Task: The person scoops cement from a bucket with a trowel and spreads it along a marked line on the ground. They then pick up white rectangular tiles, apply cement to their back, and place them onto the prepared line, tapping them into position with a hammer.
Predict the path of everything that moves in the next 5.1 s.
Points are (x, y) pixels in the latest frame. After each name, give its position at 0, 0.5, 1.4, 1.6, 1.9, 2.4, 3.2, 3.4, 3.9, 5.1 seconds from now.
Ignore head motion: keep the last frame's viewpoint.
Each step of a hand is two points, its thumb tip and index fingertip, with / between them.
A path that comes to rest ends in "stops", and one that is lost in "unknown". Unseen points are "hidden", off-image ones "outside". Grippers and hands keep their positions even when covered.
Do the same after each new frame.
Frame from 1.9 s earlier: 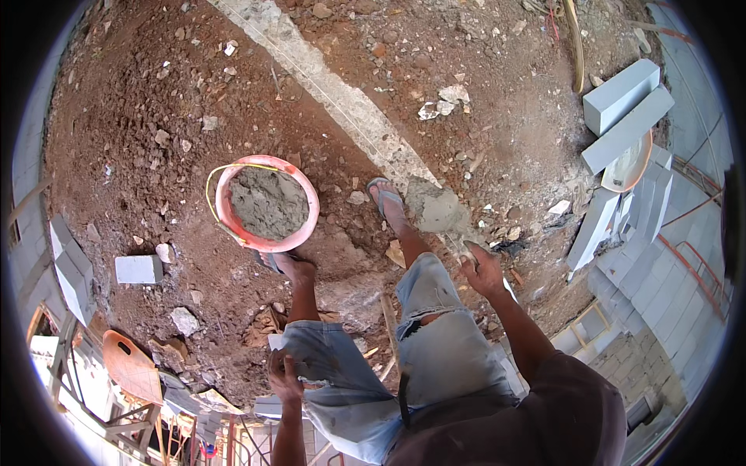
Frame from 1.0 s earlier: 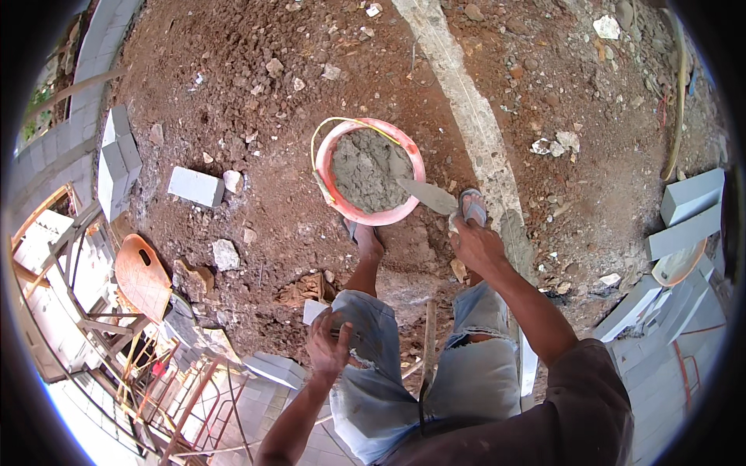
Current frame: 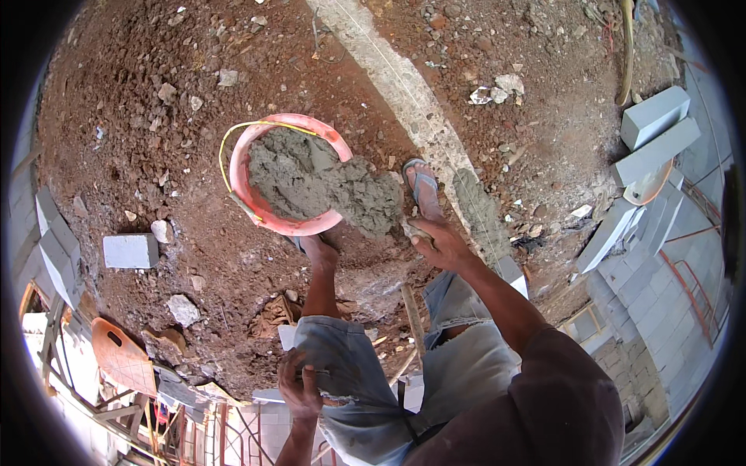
metal trowel with wooden handle: (382, 211) (471, 182) (317, 202) (311, 200) (340, 183) (322, 201) (458, 159) (432, 143) (300, 164) (390, 190)
left hand: (309, 367)/(303, 355) (307, 371)/(301, 364) (334, 364)/(325, 354) (328, 364)/(319, 353) (317, 366)/(310, 355) (308, 370)/(303, 358) (310, 371)/(306, 366) (323, 367)/(317, 362) (343, 364)/(335, 356) (307, 370)/(305, 361)
right hand: (414, 240)/(412, 222) (475, 203)/(483, 195) (340, 231)/(341, 218) (328, 226)/(334, 222) (360, 212)/(367, 198) (347, 220)/(346, 208) (465, 184)/(473, 173) (444, 198)/(453, 179) (321, 193)/(318, 185) (415, 228)/(417, 209)

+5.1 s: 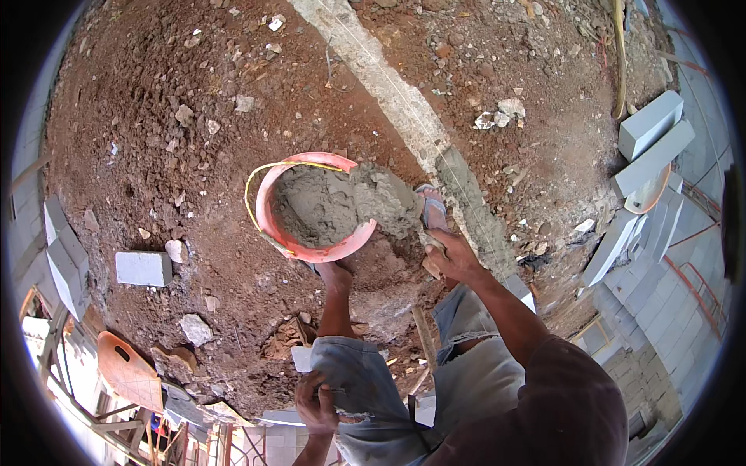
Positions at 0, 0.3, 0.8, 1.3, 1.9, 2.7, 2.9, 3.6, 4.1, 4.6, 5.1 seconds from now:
metal trowel with wooden handle: (402, 214) (469, 177) (392, 198) (336, 227) (376, 226) (379, 189) (343, 180) (347, 221) (347, 172) (328, 189) (358, 230)
left hand: (326, 387)/(323, 379) (331, 387)/(327, 381) (349, 381)/(344, 375) (353, 384)/(349, 377) (341, 384)/(337, 376) (354, 383)/(350, 377) (359, 383)/(355, 377) (336, 388)/(334, 380) (340, 386)/(337, 378) (348, 381)/(342, 374) (348, 383)/(343, 376)
right hand: (427, 250)/(428, 232) (474, 209)/(482, 194) (424, 233)/(426, 211) (349, 252)/(351, 238) (412, 250)/(408, 230) (410, 224)/(409, 200) (356, 206)/(358, 192) (363, 261)/(372, 247) (360, 226)/(372, 212) (341, 235)/(342, 217) (377, 248)/(383, 234)

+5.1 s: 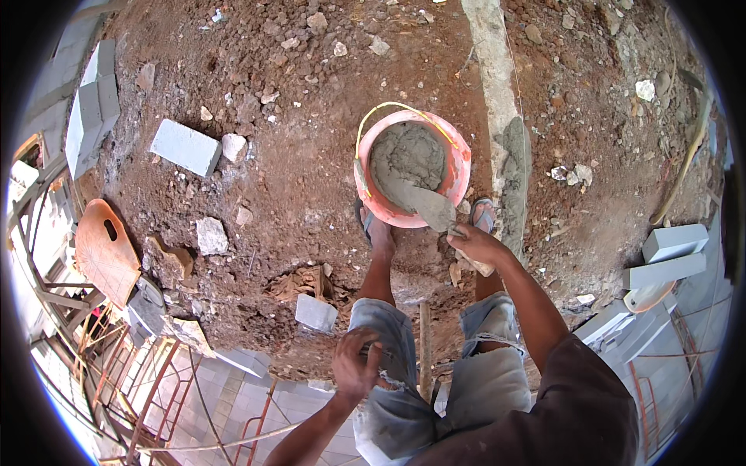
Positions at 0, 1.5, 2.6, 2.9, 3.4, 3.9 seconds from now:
metal trowel with wooden handle: (436, 211) (530, 232) (538, 237) (440, 168) (409, 195) (478, 239)
left hand: (379, 349)/(375, 340) (360, 345)/(350, 339) (393, 345)/(381, 342) (386, 353)/(381, 346) (373, 352)/(370, 343) (360, 347)/(356, 342)
right hand: (448, 234)/(453, 225) (526, 253)/(534, 247) (533, 261)/(537, 253) (448, 202)/(454, 192) (417, 222)/(422, 206) (493, 276)/(489, 257)

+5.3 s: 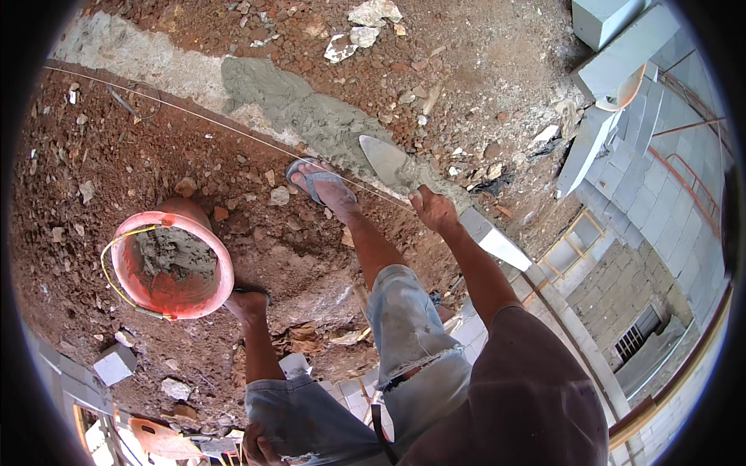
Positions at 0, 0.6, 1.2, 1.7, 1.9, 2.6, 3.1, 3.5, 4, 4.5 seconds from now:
metal trowel with wooden handle: (394, 171) (435, 204) (186, 228) (194, 253) (197, 238) (246, 226) (301, 75) (341, 133) (387, 165) (310, 115)
right hand: (420, 203)/(430, 198) (444, 219)/(454, 219) (210, 232)/(209, 222) (220, 256)/(211, 241) (224, 261)/(221, 239) (295, 275)/(291, 242) (315, 127)/(328, 107) (359, 153)/(373, 145) (398, 173)/(408, 174) (324, 121)/(330, 134)

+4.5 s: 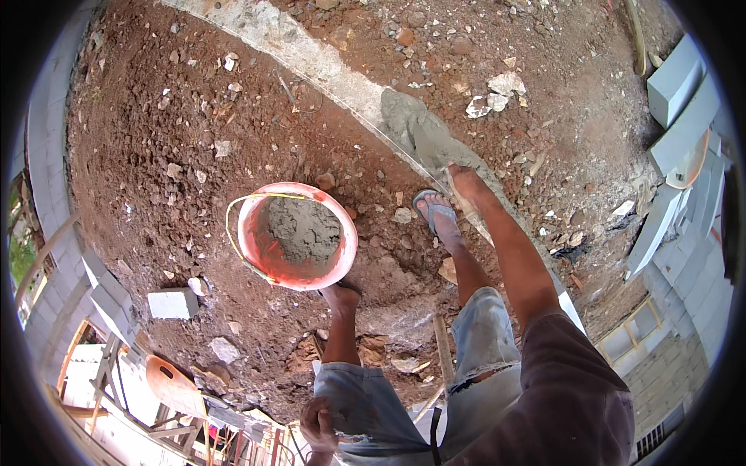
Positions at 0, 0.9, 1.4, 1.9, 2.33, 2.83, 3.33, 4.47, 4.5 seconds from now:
metal trowel with wooden handle: (435, 156) (493, 221) (481, 213) (510, 241) (335, 250) (321, 230) (312, 264) (541, 275) (539, 271)
left hand: (324, 412)/(327, 407) (321, 411)/(324, 403) (299, 398)/(299, 392) (334, 385)/(318, 363) (358, 370)/(342, 344) (326, 378)/(317, 359) (322, 381)/(317, 361) (332, 329)/(325, 314) (333, 329)/(324, 315)
right hand: (447, 163)/(447, 175) (504, 241)/(514, 241) (489, 238)/(496, 236) (514, 260)/(522, 259) (368, 289)/(371, 262) (336, 255)/(337, 251) (332, 296)/(328, 285) (529, 267)/(519, 267) (529, 266)/(519, 265)

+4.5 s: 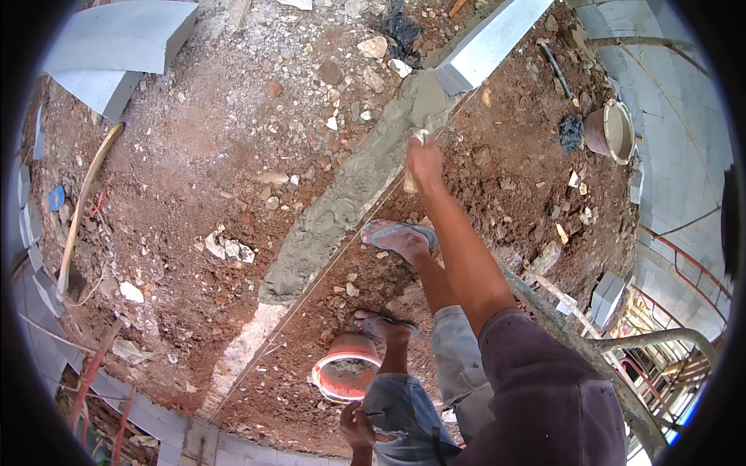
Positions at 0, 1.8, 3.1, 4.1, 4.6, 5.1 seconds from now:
metal trowel with wooden handle: (428, 110) (336, 357) (407, 171) (409, 153) (370, 209) (356, 225)
left hand: (362, 411)/(360, 405) (423, 417)/(415, 410) (411, 420)/(402, 416) (395, 417)/(392, 413) (399, 415)/(400, 412) (407, 420)/(405, 414)
right hand: (413, 139)/(418, 144) (338, 346)/(333, 348) (450, 169)/(433, 153) (430, 166)/(426, 174) (380, 234)/(382, 232) (365, 238)/(358, 247)

